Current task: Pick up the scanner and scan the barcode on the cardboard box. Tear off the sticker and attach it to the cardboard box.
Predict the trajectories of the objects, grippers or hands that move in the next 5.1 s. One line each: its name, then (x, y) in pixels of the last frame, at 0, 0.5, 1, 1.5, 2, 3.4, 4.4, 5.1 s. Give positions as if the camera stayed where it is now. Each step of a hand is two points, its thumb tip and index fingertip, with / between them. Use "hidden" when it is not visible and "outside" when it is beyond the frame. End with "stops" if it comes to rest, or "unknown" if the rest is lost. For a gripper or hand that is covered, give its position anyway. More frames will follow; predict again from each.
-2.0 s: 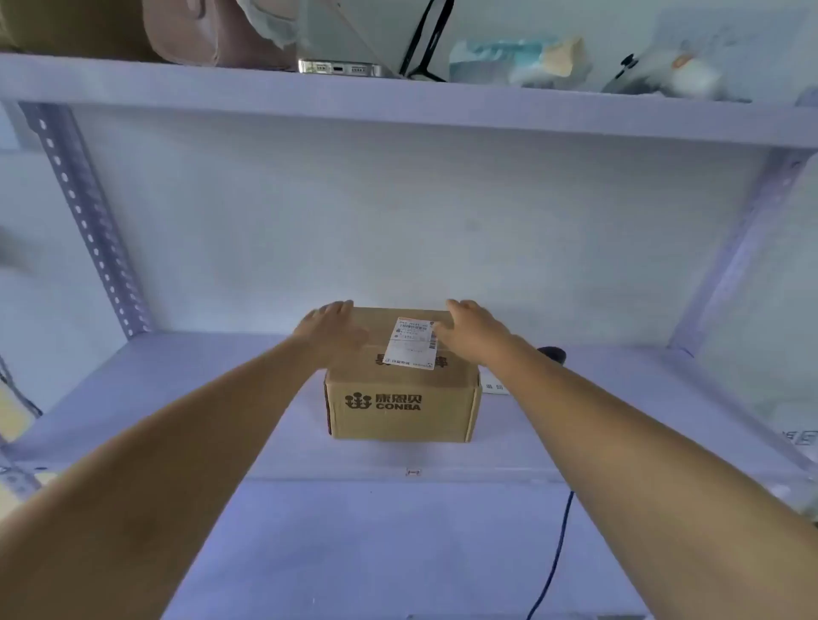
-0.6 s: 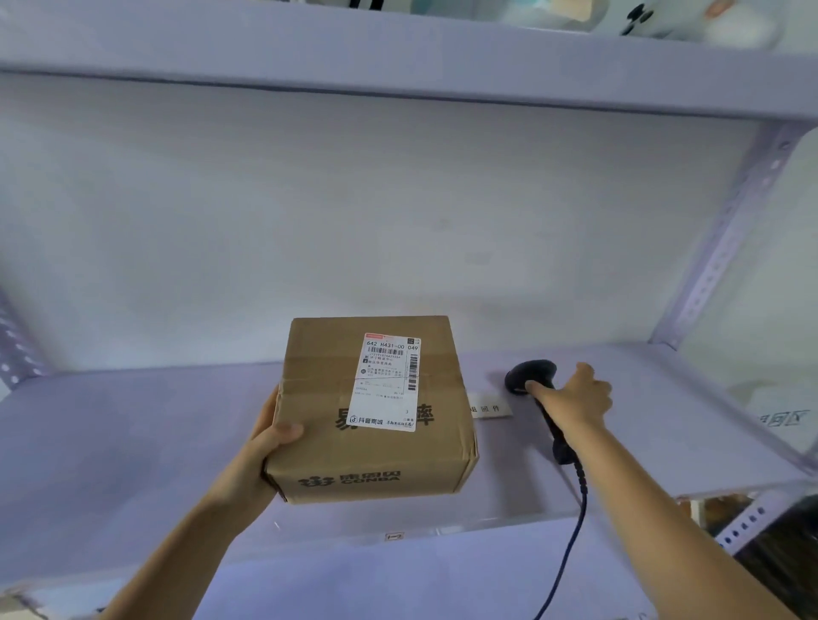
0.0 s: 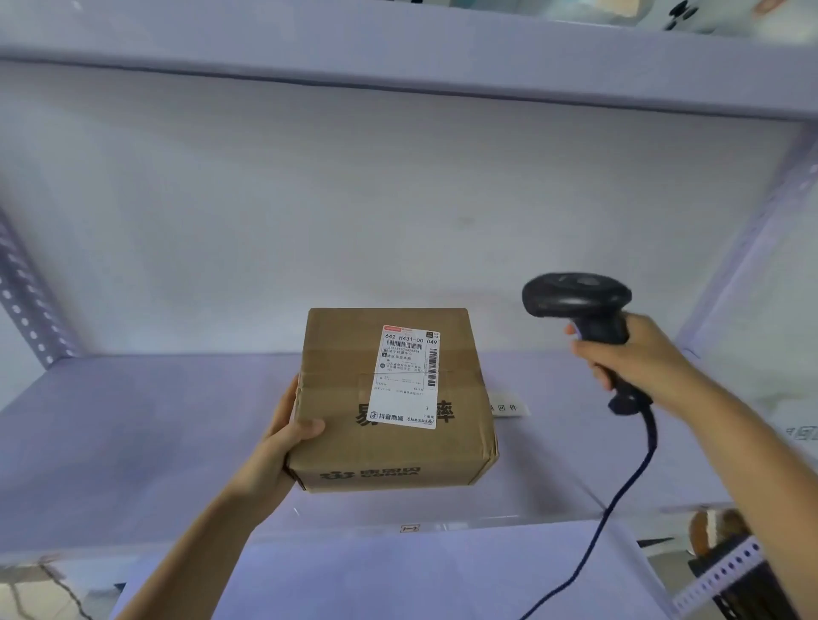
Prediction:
black barcode scanner: (597, 323) (521, 355) (512, 357) (508, 362) (557, 341) (571, 406) (565, 404) (565, 404)
right hand: (577, 347)/(571, 339) (533, 372)/(522, 371) (529, 372)/(518, 370) (527, 375)/(514, 376) (538, 334)/(549, 341) (555, 396)/(561, 407) (497, 405)/(489, 408) (504, 401)/(511, 418)

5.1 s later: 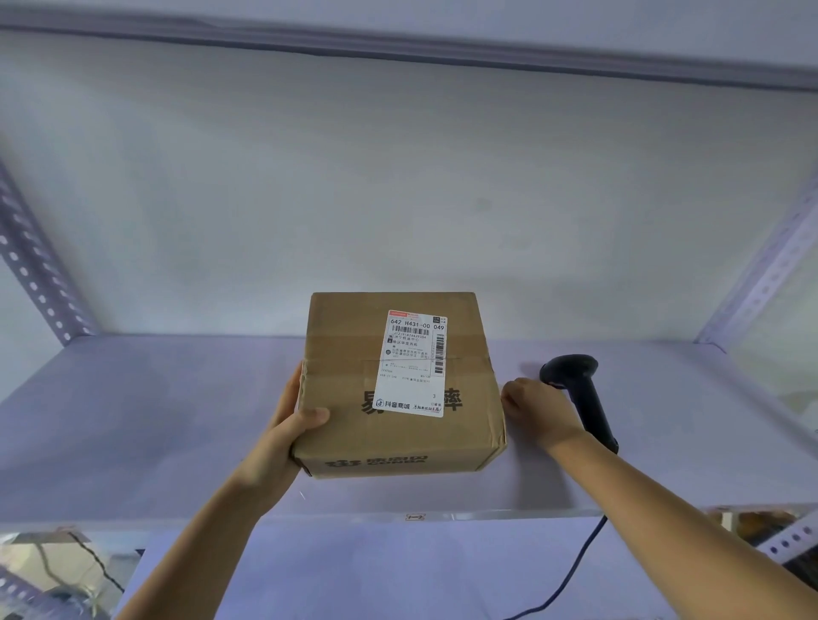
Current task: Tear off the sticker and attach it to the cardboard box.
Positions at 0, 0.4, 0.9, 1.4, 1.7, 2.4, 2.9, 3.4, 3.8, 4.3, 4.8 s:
brown cardboard box: (399, 385) (398, 391) (394, 404) stops
white sticker with Chinese characters: hidden (518, 355) (414, 340) (387, 361) (382, 372) (385, 377) (388, 377) (387, 384) (384, 392) (375, 404) (406, 348)
translucent sticker backing paper: hidden hidden hidden hidden hidden hidden hidden hidden hidden (372, 399) (312, 378)
left hand: (328, 414)/(335, 359) (329, 409)/(337, 358) (332, 406)/(345, 370) (357, 373)/(377, 385) (360, 378)/(381, 390) (367, 389)/(383, 396) (357, 375)/(379, 390) (366, 379)/(386, 392) (368, 380)/(388, 394) (375, 388)/(384, 408) (281, 392)/(282, 409)
right hand: (517, 392)/(523, 410) (528, 353)/(528, 366) (438, 346)/(424, 337) (411, 351)/(388, 343) (402, 363)/(380, 357) (405, 365)/(384, 359) (402, 369)/(383, 354) (404, 373)/(385, 365) (394, 387)/(380, 372) (386, 389)/(378, 400) (445, 328)/(445, 347)

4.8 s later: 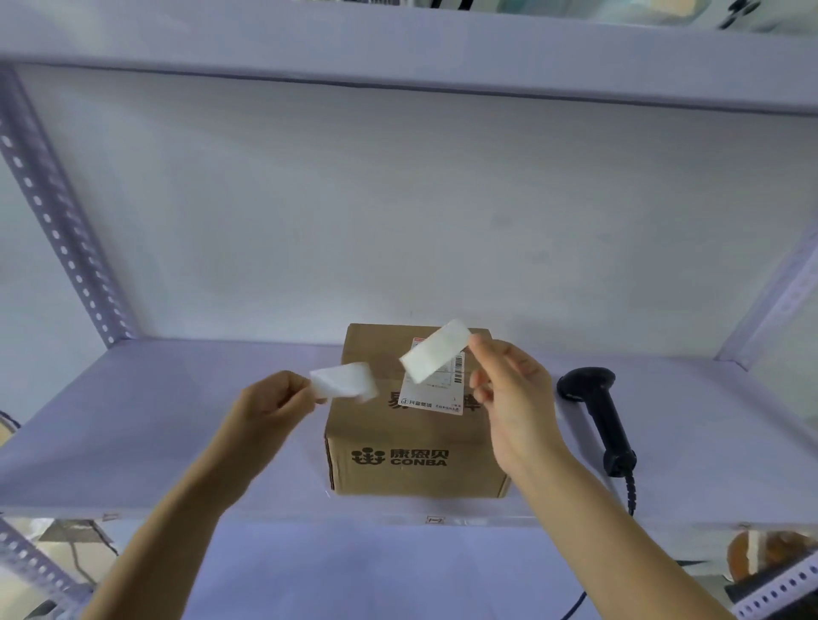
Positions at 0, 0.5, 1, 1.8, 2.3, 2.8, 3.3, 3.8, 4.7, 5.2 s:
white sticker with Chinese characters: (436, 352) (429, 367) (418, 357) (424, 328) (426, 309) (420, 327) stops
translucent sticker backing paper: (343, 381) (255, 434) (261, 428) stops
left hand: (315, 393)/(315, 408) (235, 441)/(234, 450) (366, 371)/(390, 373) (392, 337)/(395, 344) (400, 306)/(400, 318) (396, 324)/(392, 334) (397, 330)/(388, 337) (398, 328)/(383, 330) (405, 344)/(413, 332) (388, 355)/(384, 331)
right hand: (468, 335)/(470, 353) (457, 359)/(451, 368) (442, 351)/(434, 352) (454, 326)/(452, 338) (449, 304)/(450, 327) (445, 321)/(451, 338) (447, 322)/(453, 337) (447, 322)/(456, 331) (448, 352)/(427, 328) (460, 350)/(461, 328)

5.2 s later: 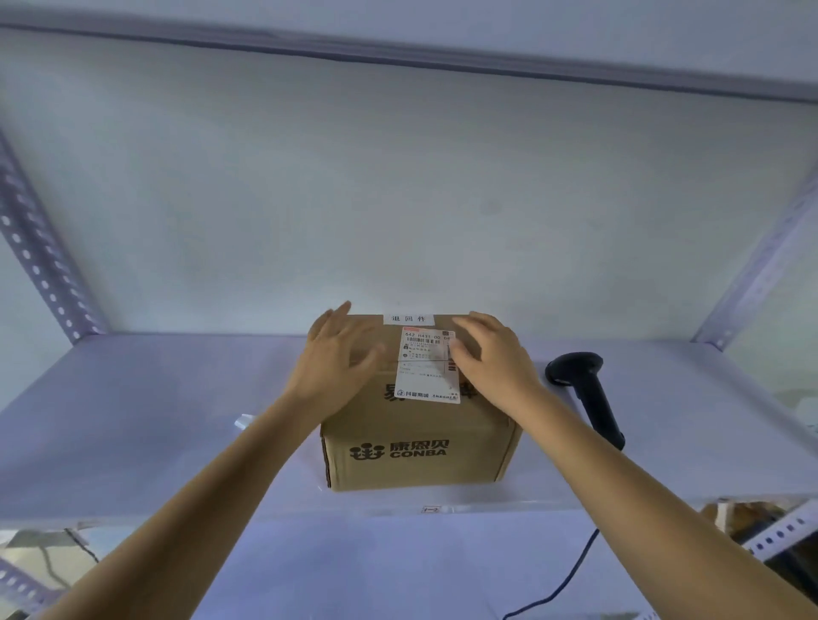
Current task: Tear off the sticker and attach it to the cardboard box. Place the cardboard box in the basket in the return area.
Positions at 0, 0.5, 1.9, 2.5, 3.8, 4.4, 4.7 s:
brown cardboard box: (415, 401) (415, 399) (402, 364) (661, 485) outside outside outside
white sticker with Chinese characters: (409, 320) (410, 319) (405, 277) (720, 385) outside outside outside
left hand: (379, 345)/(373, 320) (390, 420)/(320, 349) (368, 472)/(316, 332) (578, 616)/(545, 405) outside outside outside
right hand: (452, 339)/(452, 315) (459, 428)/(486, 347) (425, 465)/(502, 339) outside unknown

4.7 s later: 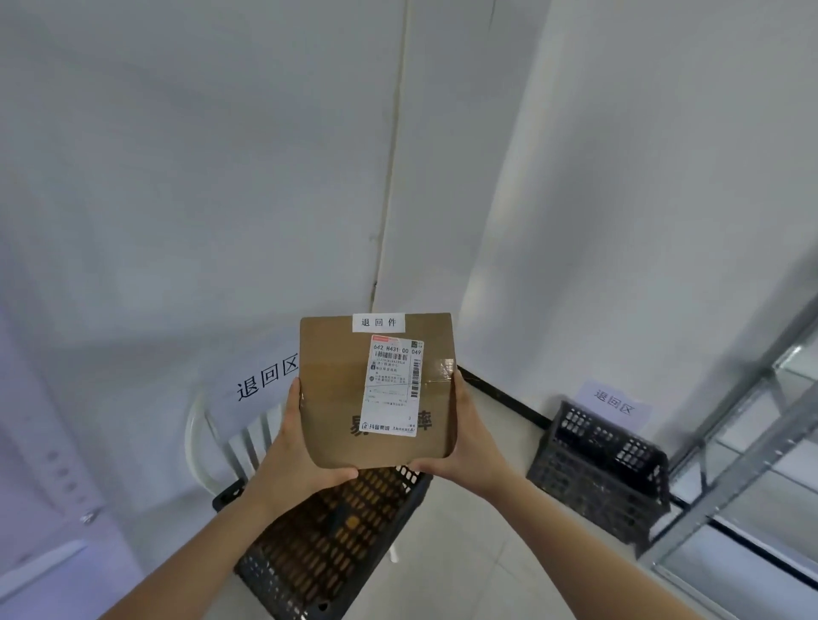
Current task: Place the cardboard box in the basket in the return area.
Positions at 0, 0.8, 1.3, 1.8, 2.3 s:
brown cardboard box: (377, 390) (359, 437) (344, 483) (335, 489) (343, 474)
white sticker with Chinese characters: (378, 322) (332, 402) (320, 455) (312, 460) (319, 448)
left hand: (366, 478)/(305, 368) (383, 485)/(305, 456) (368, 522)/(294, 516) (359, 528)/(286, 520) (352, 499)/(313, 499)
right hand: (402, 460)/(450, 359) (402, 468)/(383, 399) (381, 504)/(365, 446) (374, 510)/(357, 453) (366, 473)/(355, 445)

